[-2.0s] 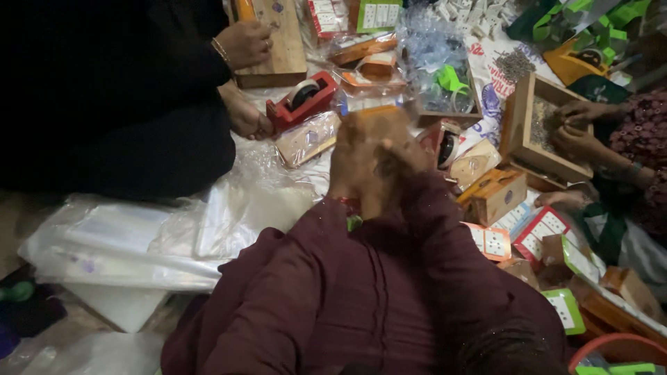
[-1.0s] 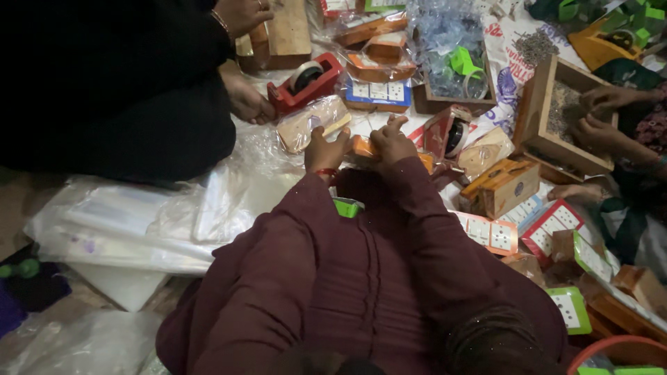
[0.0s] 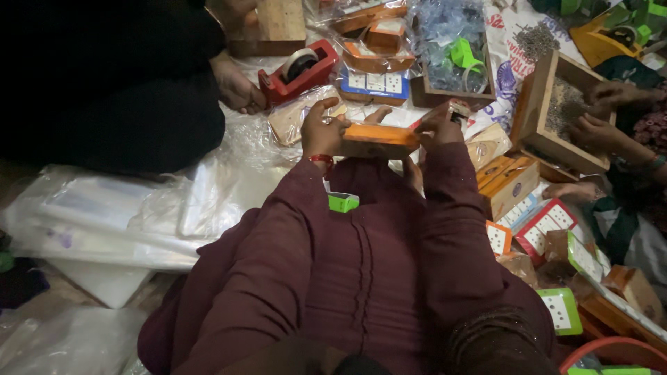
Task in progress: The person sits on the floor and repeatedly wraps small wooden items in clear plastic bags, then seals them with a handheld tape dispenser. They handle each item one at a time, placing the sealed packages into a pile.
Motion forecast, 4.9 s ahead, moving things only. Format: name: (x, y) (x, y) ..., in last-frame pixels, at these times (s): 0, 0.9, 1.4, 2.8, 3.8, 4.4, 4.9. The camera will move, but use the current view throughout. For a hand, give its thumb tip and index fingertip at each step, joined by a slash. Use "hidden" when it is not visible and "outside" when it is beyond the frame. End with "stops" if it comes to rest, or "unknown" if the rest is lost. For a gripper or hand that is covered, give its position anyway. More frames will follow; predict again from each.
left hand: (346, 120)/(337, 100) (334, 110)/(328, 93) (332, 114)/(322, 92) (377, 129)/(387, 100) (370, 126)/(392, 102) (370, 123)/(395, 102) (376, 135)/(390, 107)
right hand: (417, 134)/(416, 127) (428, 123)/(426, 120) (388, 129)/(389, 118) (372, 138)/(375, 133) (378, 132)/(378, 123) (396, 134)/(397, 131) (386, 135)/(389, 118)

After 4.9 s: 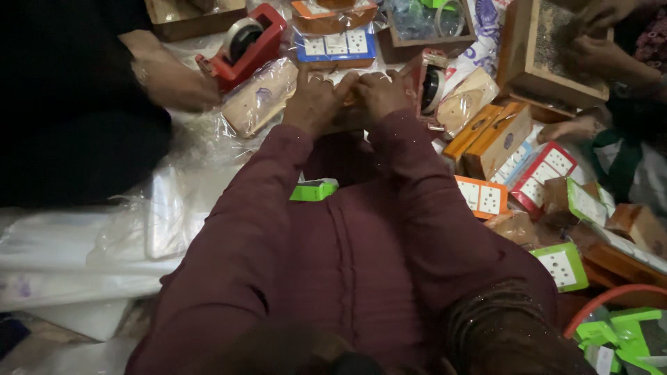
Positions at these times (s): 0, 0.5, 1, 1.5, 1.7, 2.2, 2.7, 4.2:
left hand: (343, 108)/(353, 73) (335, 101)/(360, 62) (352, 103)/(367, 56) (343, 104)/(369, 59) (343, 110)/(365, 61) (339, 104)/(355, 73) (357, 118)/(363, 77) (342, 111)/(338, 81)
right hand: (356, 106)/(356, 85) (358, 105)/(355, 99) (352, 103)/(351, 96) (346, 113)/(348, 97) (346, 106)/(343, 98) (375, 101)/(373, 80) (356, 113)/(359, 111) (350, 126)/(346, 111)

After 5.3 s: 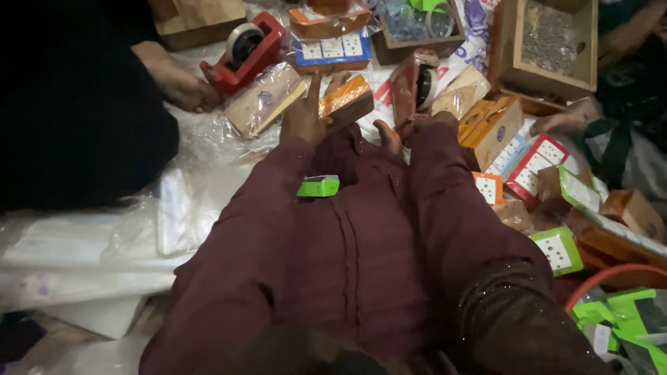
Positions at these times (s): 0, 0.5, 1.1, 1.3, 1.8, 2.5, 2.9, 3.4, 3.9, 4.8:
orange wooden switch box in clear plastic: (337, 106) (341, 107) (348, 109) (351, 109) (345, 103) (334, 103) (347, 104) (343, 106) (352, 107) (349, 106)
dark red tape dispenser: (415, 90) (380, 90) (392, 88) stops
left hand: (331, 120)/(317, 62) (332, 122)/(322, 67) (335, 124)/(330, 70) (337, 124)/(333, 70) (338, 116)/(331, 70) (336, 113)/(319, 61) (343, 115)/(344, 69) (316, 126)/(320, 81) (318, 125)/(330, 81) (322, 129)/(320, 83)
right hand: (410, 117)/(422, 112) (399, 100)/(403, 104) (419, 126)/(423, 123) (416, 126)/(420, 124) (369, 93)/(365, 95) (345, 108)/(363, 93) (357, 106)/(366, 78) (354, 120)/(348, 86) (429, 86)/(427, 78) (416, 124)/(424, 117)

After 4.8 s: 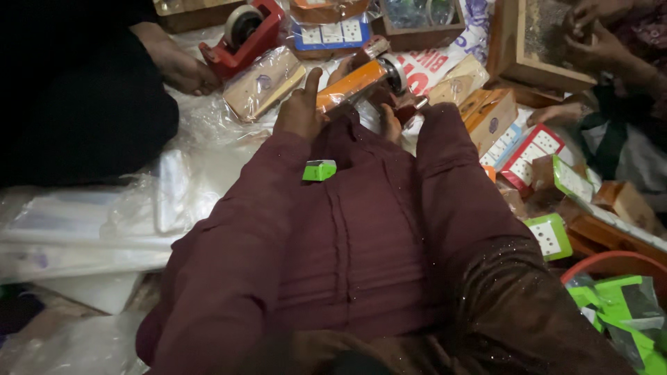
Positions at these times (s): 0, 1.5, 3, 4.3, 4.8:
orange wooden switch box in clear plastic: (347, 90) (339, 87) (355, 85) (345, 74) (346, 68)
left hand: (320, 113)/(318, 66) (323, 106)/(309, 59) (343, 106)/(339, 70) (330, 56)/(340, 48) (354, 80)/(339, 39)
right hand: (414, 110)/(421, 104) (351, 101)/(357, 87) (376, 56)/(375, 37) (366, 74)/(369, 55) (358, 85)/(350, 61)

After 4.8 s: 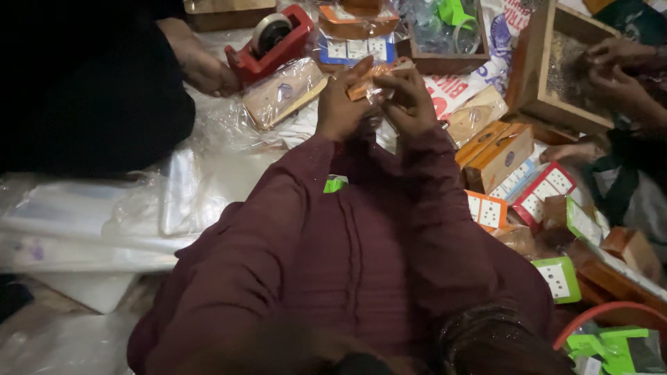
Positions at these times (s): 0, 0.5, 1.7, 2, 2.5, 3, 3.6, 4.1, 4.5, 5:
orange wooden switch box in clear plastic: (373, 89) (376, 94) (379, 103) (378, 99) (381, 96) (383, 94) (391, 92) (388, 95) (380, 87) (382, 87)
left hand: (380, 102)/(370, 59) (384, 119)/(381, 58) (375, 93)/(364, 47) (384, 106)/(382, 57) (383, 98)/(390, 69) (381, 97)/(388, 64) (394, 102)/(401, 62) (392, 97)/(392, 56) (382, 93)/(380, 50) (389, 91)/(378, 54)
right hand: (383, 107)/(377, 83) (389, 112)/(381, 94) (388, 115)/(388, 90) (384, 103)/(386, 94) (445, 117)/(449, 109) (441, 132)/(444, 124) (429, 84)/(426, 77) (398, 86)/(394, 100) (386, 119)/(389, 106) (440, 124)/(446, 107)

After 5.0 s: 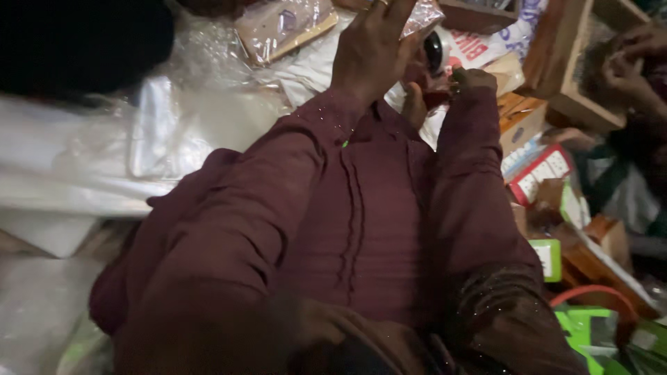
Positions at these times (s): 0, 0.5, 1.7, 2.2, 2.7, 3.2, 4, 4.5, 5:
orange wooden switch box in clear plastic: (410, 29) (415, 26) (418, 29) (397, 22) (373, 66) (374, 66) (373, 76) (368, 52) (377, 63)
left hand: (416, 36)/outside (421, 37)/outside (417, 41)/outside (391, 34)/outside (379, 74)/(397, 6) (382, 72)/(391, 5) (386, 78)/(397, 12) (377, 60)/outside (384, 77)/(392, 2)
right hand: (458, 87)/(469, 67) (458, 108)/(463, 99) (430, 29)/(418, 51) (444, 47)/(446, 57) (452, 69)/(453, 78) (463, 103)/(465, 103) (395, 57)/(399, 72) (372, 66)/(387, 83) (439, 81)/(453, 79)

